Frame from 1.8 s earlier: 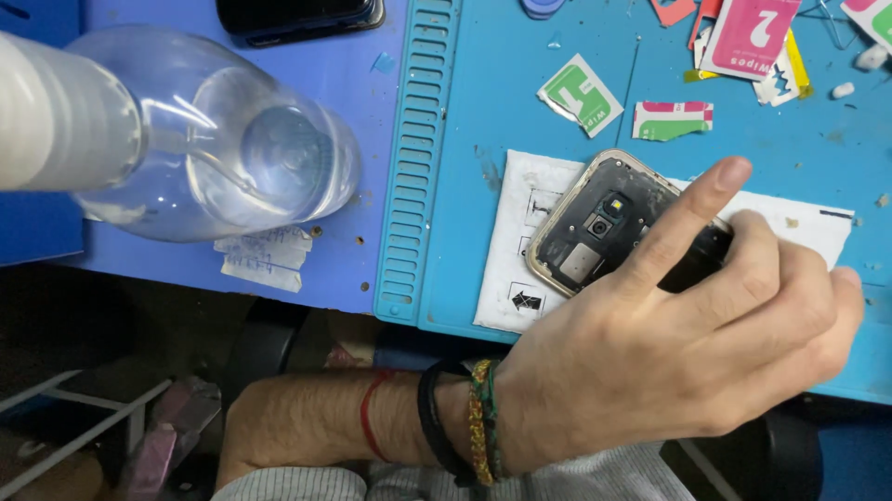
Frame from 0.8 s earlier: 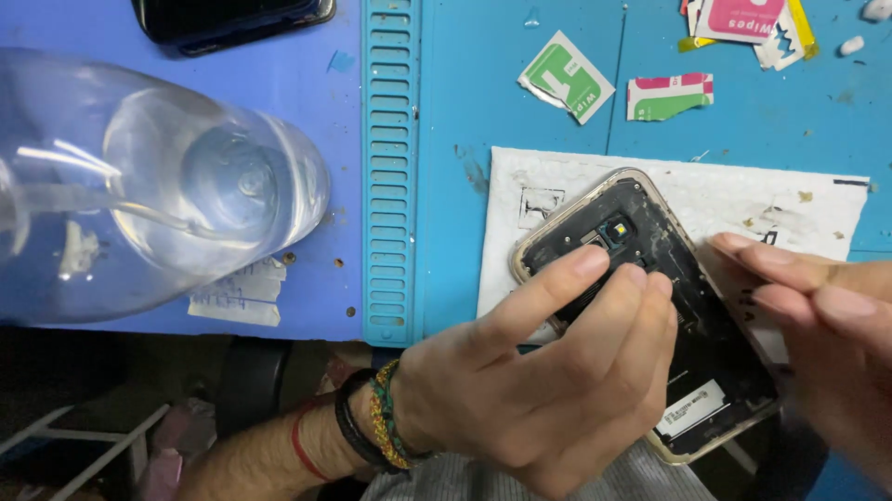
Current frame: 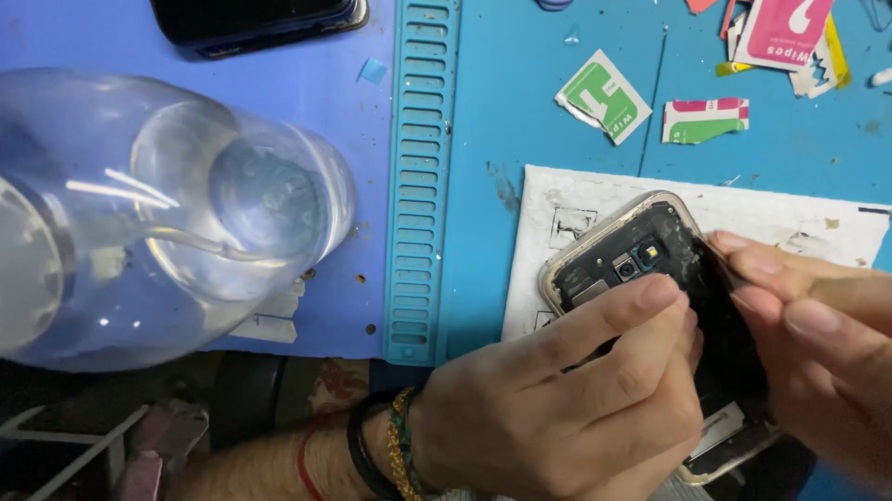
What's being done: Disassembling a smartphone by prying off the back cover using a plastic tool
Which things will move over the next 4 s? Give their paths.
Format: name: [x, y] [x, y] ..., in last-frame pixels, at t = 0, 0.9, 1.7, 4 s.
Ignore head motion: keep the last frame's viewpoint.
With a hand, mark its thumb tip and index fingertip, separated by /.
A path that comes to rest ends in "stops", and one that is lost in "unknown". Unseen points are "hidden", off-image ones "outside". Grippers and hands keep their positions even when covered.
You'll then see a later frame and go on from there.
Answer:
black smartphone with gold frame: [666, 338] [658, 398] [618, 412] [668, 399]
thin flat pry tool: [725, 264] [722, 275] [716, 282] [766, 313]
left hand: [681, 393]/[688, 352] [648, 469]/[674, 434] [592, 405]/[607, 380] [669, 380]/[657, 387]
right hand: [781, 322]/[746, 274] [782, 324]/[744, 271] [754, 333]/[757, 291] [860, 370]/[819, 324]

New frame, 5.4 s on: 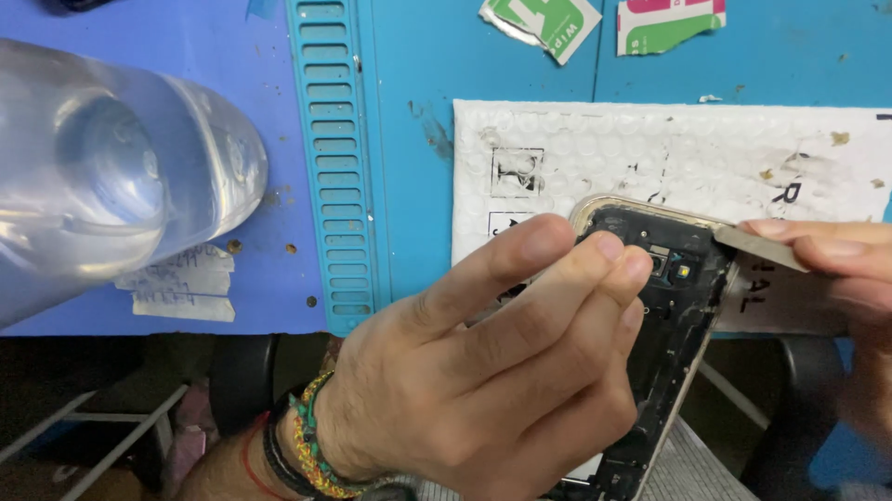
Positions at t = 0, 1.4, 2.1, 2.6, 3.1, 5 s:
black smartphone with gold frame: [622, 358] [622, 365] [621, 364] [621, 359] [618, 355] [632, 380]
thin flat pry tool: [761, 249] [775, 251] [750, 238] [754, 239] [761, 232] [853, 294]
left hand: [638, 336]/[612, 356] [625, 359]/[622, 349] [628, 349]/[620, 352] [635, 343]/[614, 354] [637, 331]/[611, 349] [648, 357]/[635, 347]
right hand: [848, 297]/[818, 251] [875, 309]/[835, 271] [857, 275]/[800, 253] [862, 274]/[809, 245] [867, 273]/[815, 236] [775, 231]/[753, 192]

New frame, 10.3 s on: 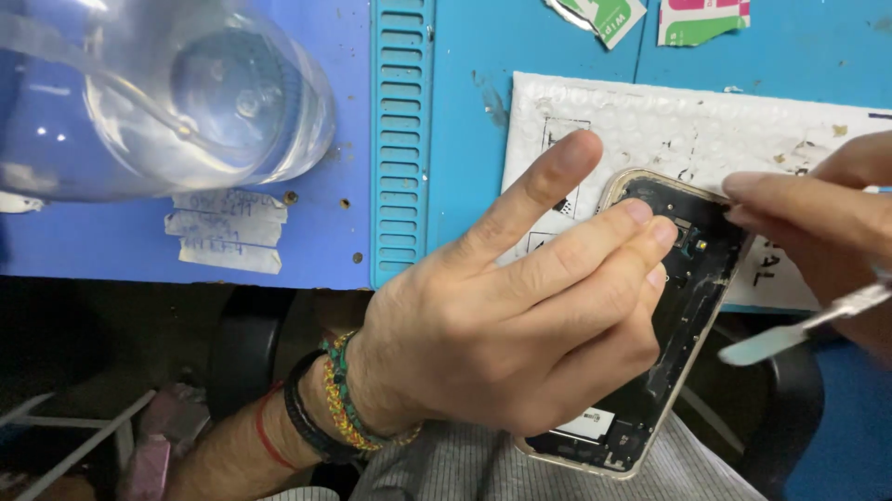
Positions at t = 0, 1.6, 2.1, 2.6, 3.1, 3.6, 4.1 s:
black smartphone with gold frame: [640, 323] [639, 307] [643, 306] [640, 303] [626, 304] stops
thin flat pry tool: [815, 321] hidden hidden [771, 240] [752, 239] stops
left hand: [646, 297]/[640, 291] [649, 278]/[636, 293] [651, 282]/[637, 300] [663, 273]/[641, 295] [641, 290]/[627, 296] [641, 290]/[634, 294] [651, 273]/[632, 296]

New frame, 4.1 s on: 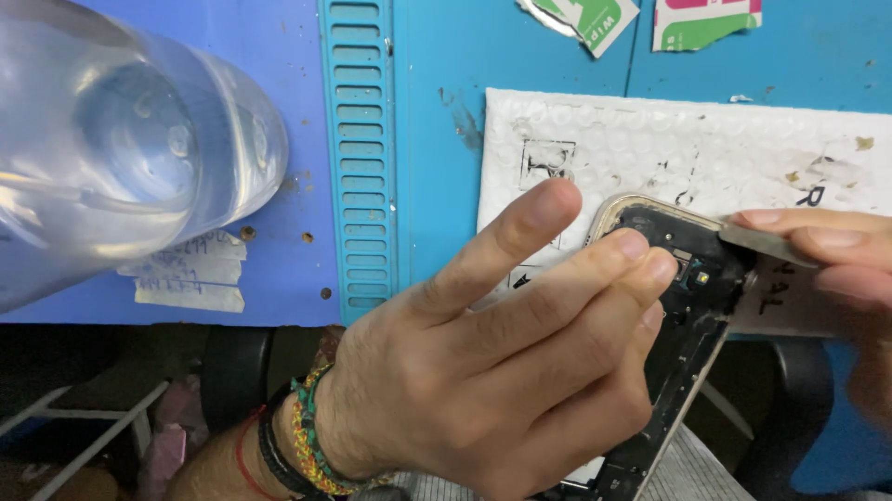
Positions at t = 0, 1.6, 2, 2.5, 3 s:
left hand: [657, 329]/[635, 344] [651, 350]/[637, 352] [646, 351]/[640, 351] [651, 344]/[641, 350] [654, 339]/[641, 352]
right hand: [864, 293]/[814, 257] [855, 318]/[817, 280] [851, 287]/[811, 259] [850, 286]/[814, 262] [852, 288]/[816, 268]

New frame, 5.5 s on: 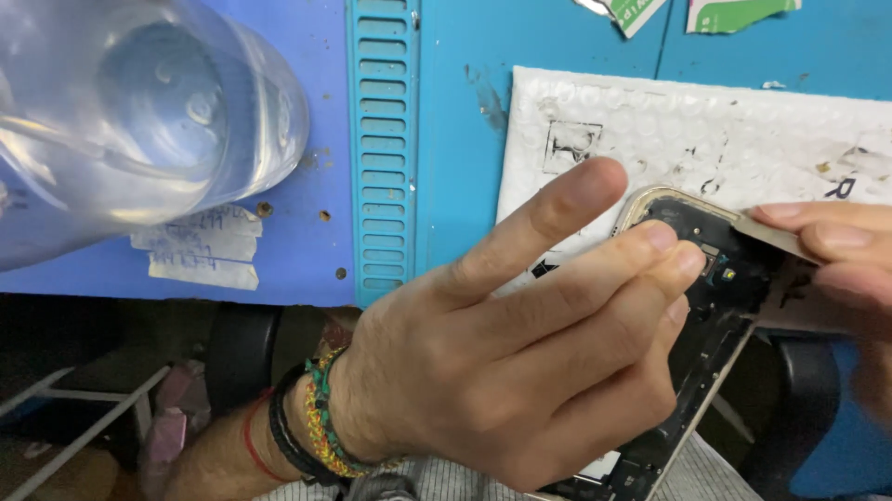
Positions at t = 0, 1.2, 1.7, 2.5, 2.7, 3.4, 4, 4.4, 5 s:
black smartphone with gold frame: [655, 354] [653, 359] [655, 349] [668, 357] [659, 359] [664, 356] [666, 369] [657, 366] [651, 361]
thin flat pry tool: [776, 238] [744, 231] [767, 235] [739, 230] [769, 242] [739, 235] [759, 232] [734, 218] [719, 219]
left hand: [671, 337]/[655, 339] [666, 339]/[656, 333] [668, 338]/[661, 332] [675, 348]/[670, 336] [675, 341]/[663, 341] [672, 339]/[664, 335] [679, 357]/[671, 338] [670, 338]/[658, 336] [667, 346]/[654, 341]
right hand: [861, 283]/[825, 246] [823, 258]/[797, 235] [865, 278]/[826, 239] [810, 246]/[771, 239] [850, 270]/[819, 249] [816, 271]/[785, 248] [810, 271]/[799, 234] [809, 257]/[776, 222] [823, 244]/[769, 224]

